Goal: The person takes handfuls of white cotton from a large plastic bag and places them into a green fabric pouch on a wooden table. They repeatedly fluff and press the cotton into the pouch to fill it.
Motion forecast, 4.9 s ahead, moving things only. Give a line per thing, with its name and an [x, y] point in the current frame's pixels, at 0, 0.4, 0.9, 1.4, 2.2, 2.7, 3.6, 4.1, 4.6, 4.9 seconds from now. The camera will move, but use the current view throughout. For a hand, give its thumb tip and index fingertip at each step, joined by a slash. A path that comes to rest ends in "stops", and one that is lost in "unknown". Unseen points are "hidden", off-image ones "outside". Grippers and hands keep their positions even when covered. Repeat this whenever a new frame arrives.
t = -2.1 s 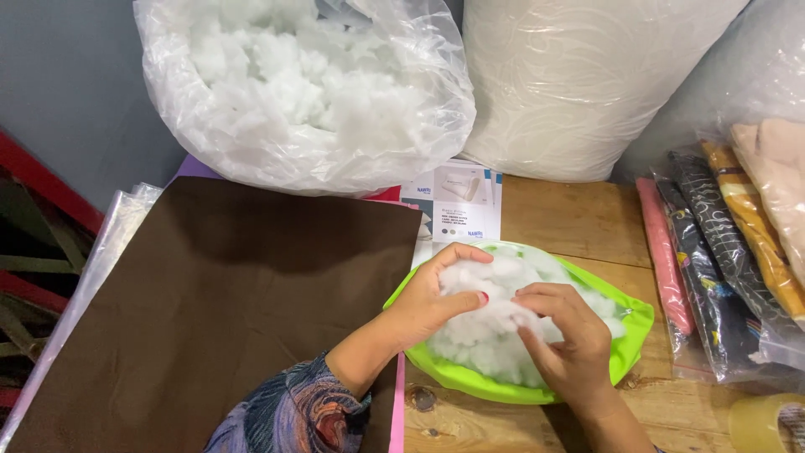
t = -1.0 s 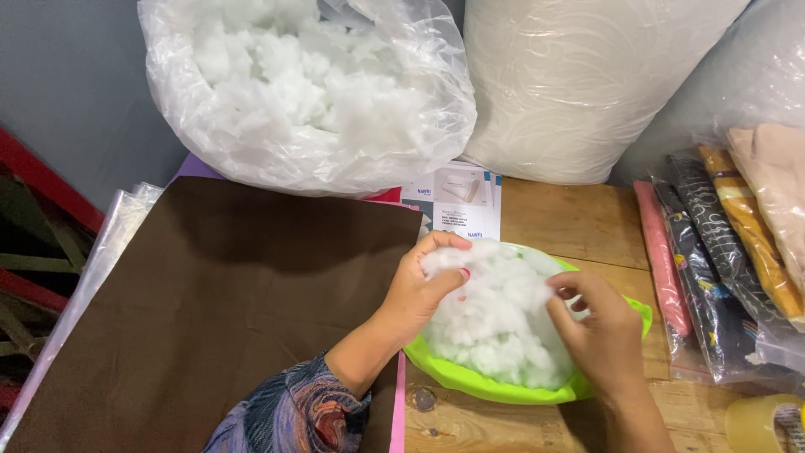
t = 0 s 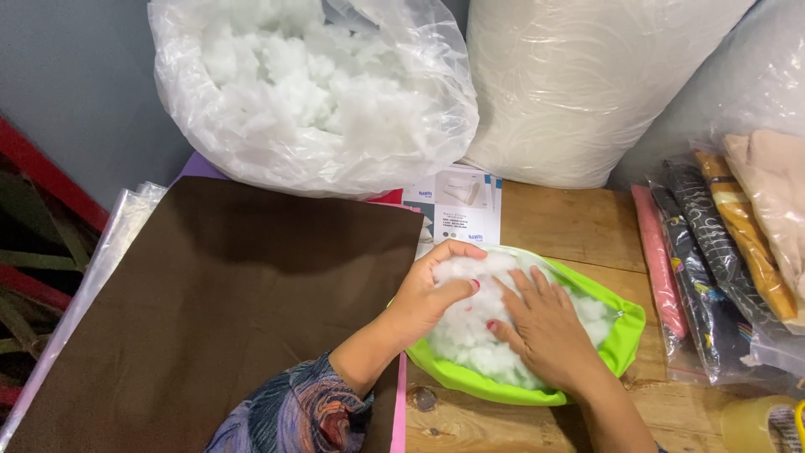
handful of white cotton: [460, 273] [473, 286] [484, 303] [478, 310] [476, 315] [469, 289] [478, 290] [439, 260] [423, 247] [438, 262]
left hand: [474, 285]/[484, 262] [490, 301]/[502, 254] [488, 324]/[501, 255] [483, 327]/[507, 275] [477, 324]/[496, 302] [485, 293]/[493, 276] [477, 307]/[492, 257] [454, 267]/[463, 241] [441, 259]/[445, 235] [453, 273]/[465, 252]
right hand: [493, 325]/[494, 282] [527, 306]/[540, 269] [533, 305]/[523, 295] [565, 315]/[551, 298] [489, 350]/[490, 296] [555, 293]/[539, 271] [521, 309]/[519, 296] [543, 311]/[545, 302] [601, 296]/[605, 290] [566, 291]/[570, 284]

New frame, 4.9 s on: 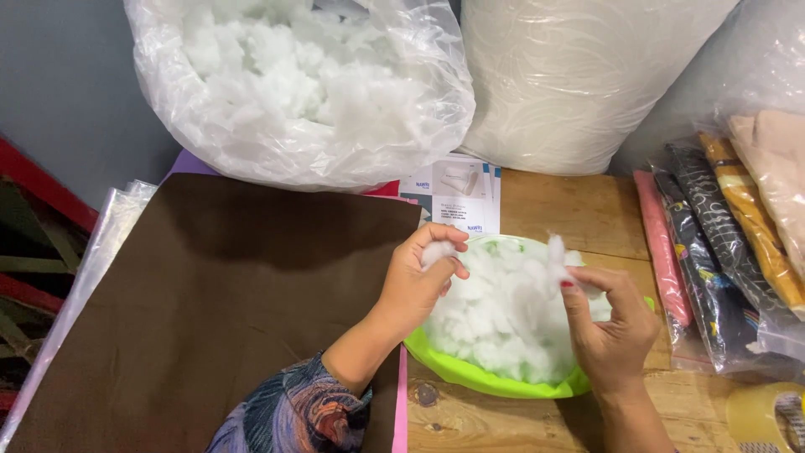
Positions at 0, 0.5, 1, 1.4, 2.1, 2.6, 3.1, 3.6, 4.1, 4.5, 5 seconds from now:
handful of white cotton: [436, 254] [435, 258] [459, 276] [497, 284] [476, 273] [478, 286] [507, 272] [528, 248] [527, 256] [543, 257] [607, 270]
left hand: [451, 265]/[463, 243] [431, 273]/[436, 238] [458, 279]/[477, 252] [502, 298]/[500, 283] [494, 278]/[491, 241] [459, 310]/[489, 235] [497, 288]/[493, 245] [451, 265]/[455, 254] [467, 274]/[471, 279] [471, 273]/[493, 250] [516, 304]/[512, 263]
right hand: [569, 281]/[572, 274] [469, 290]/[464, 287] [492, 295]/[477, 270] [522, 293]/[516, 271] [538, 291]/[533, 259] [479, 310]/[487, 269] [525, 286]/[529, 255] [587, 254]/[602, 229] [565, 259]/[543, 249] [578, 261]/[559, 245] [664, 267]/[638, 260]

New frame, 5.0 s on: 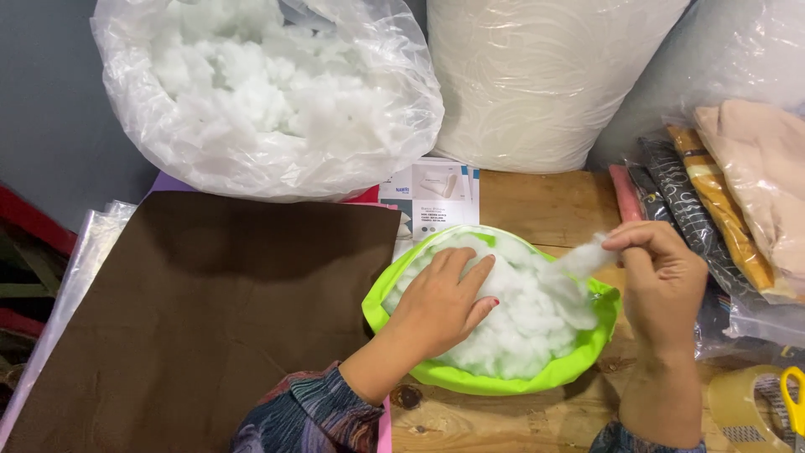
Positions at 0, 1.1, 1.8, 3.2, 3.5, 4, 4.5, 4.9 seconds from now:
handful of white cotton: [579, 262] [560, 282] [562, 284] [606, 266] [535, 301] hidden hidden hidden
left hand: [493, 301]/[488, 260] [497, 306]/[500, 278] [496, 349]/[493, 312] [548, 358]/[555, 297] [540, 357]/[535, 317] [545, 354]/[539, 318] [546, 340]/[561, 298] [535, 347]/[568, 303]
right hand: [633, 256]/[607, 250] [598, 265]/[572, 269] [591, 264]/[566, 269] [658, 265]/[627, 252] [539, 307]/[524, 291] [548, 288]/[563, 283] [568, 302]/[552, 290] [577, 320]/[575, 315]

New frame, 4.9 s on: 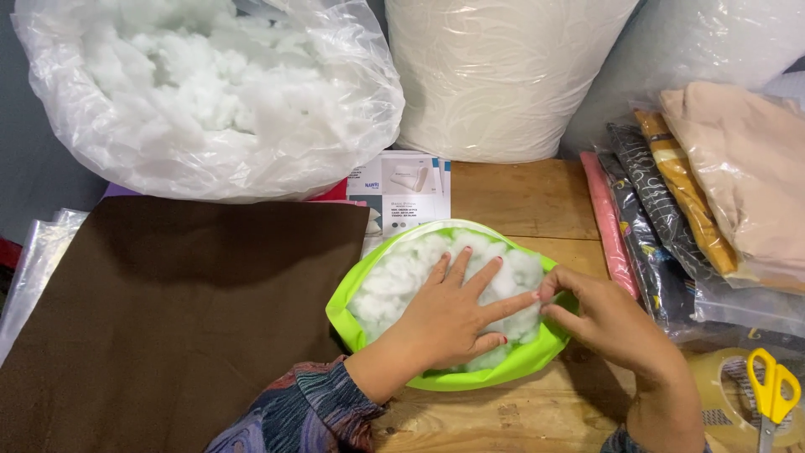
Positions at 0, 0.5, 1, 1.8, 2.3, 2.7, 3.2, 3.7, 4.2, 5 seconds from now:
handful of white cotton: hidden hidden hidden hidden [273, 111] [273, 111] [294, 104] [336, 149] [433, 263] [421, 279]
left hand: [506, 341]/[536, 296] [501, 342]/[511, 317] [502, 342]/[511, 314] [486, 298]/[470, 283] [478, 335]/[464, 265] [394, 261]/[394, 217] [290, 123]/[287, 90] [329, 157]/[336, 126] [435, 281]/[434, 230] [436, 295]/[420, 276]
right hand: [548, 312]/[545, 307] [537, 329]/[539, 337] [551, 303]/[574, 331] [510, 295]/[500, 263] [479, 314]/[468, 265] [428, 273]/[410, 220] [305, 127]/[292, 82] [380, 156]/[368, 116] [464, 269]/[462, 245] [455, 297]/[453, 269]

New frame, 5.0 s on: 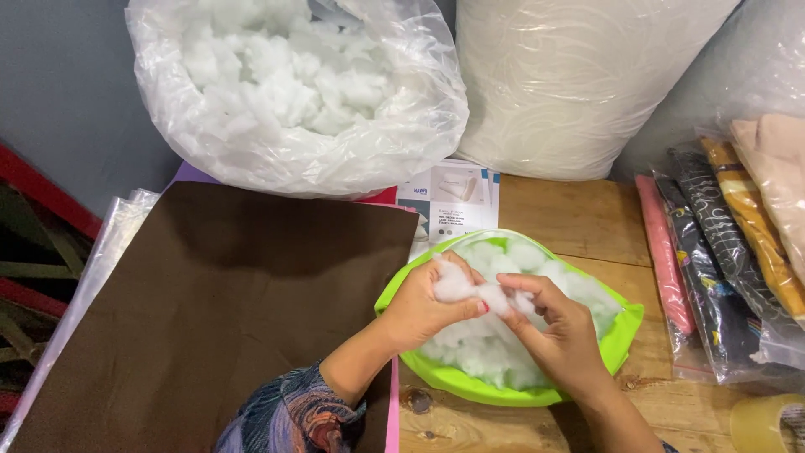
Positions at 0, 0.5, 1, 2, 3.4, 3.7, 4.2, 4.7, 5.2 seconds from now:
handful of white cotton: [472, 289] [471, 292] [461, 283] [452, 294] [457, 277] [456, 279] [461, 282] [482, 292] [497, 278]
left hand: [486, 307]/[471, 287] [492, 312]/[488, 291] [477, 290]/[469, 294] [477, 290]/[467, 287] [459, 285]/[457, 271] [462, 286]/[458, 272] [455, 295]/[476, 262] [479, 295]/[478, 293] [469, 276]/[466, 279]
right hand: [503, 311]/[502, 283] [500, 310]/[494, 299] [512, 324]/[510, 290] [516, 312]/[527, 278] [593, 270]/[584, 253] [553, 319]/[550, 315] [495, 317]/[493, 274] [502, 312]/[511, 269] [545, 291]/[561, 255]

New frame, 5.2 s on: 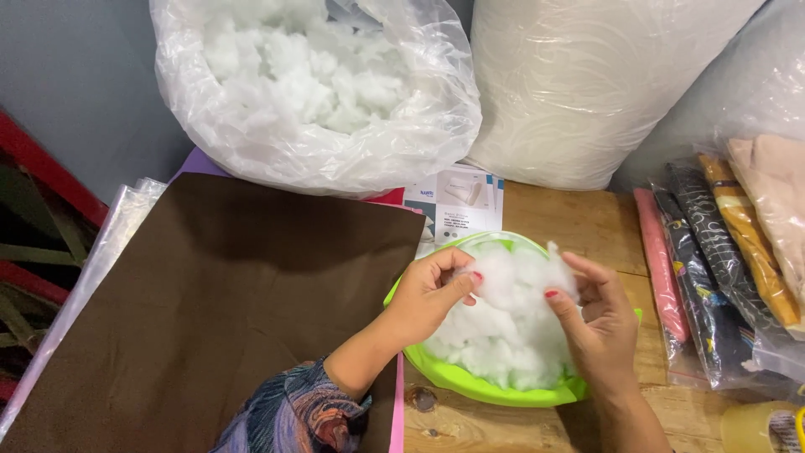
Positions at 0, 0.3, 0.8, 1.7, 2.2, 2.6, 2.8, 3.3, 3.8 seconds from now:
handful of white cotton: [513, 278] [478, 256] [482, 273] [538, 264] [498, 285] [505, 281] stops
left hand: [478, 277]/[475, 280] [470, 269]/[454, 271] [461, 281]/[465, 277] [491, 301]/[491, 287] [484, 336]/[475, 297] [484, 331]/[480, 294] [502, 322]/[486, 297] [502, 322]/[494, 268] [492, 328]/[482, 281]
right hand: [550, 294]/[567, 260] [576, 279]/[618, 271] [498, 305]/[492, 296] [571, 278]/[574, 278] [514, 300]/[499, 286] [513, 311]/[490, 282] [562, 290]/[537, 266] [507, 302]/[502, 261] [491, 304]/[493, 268]

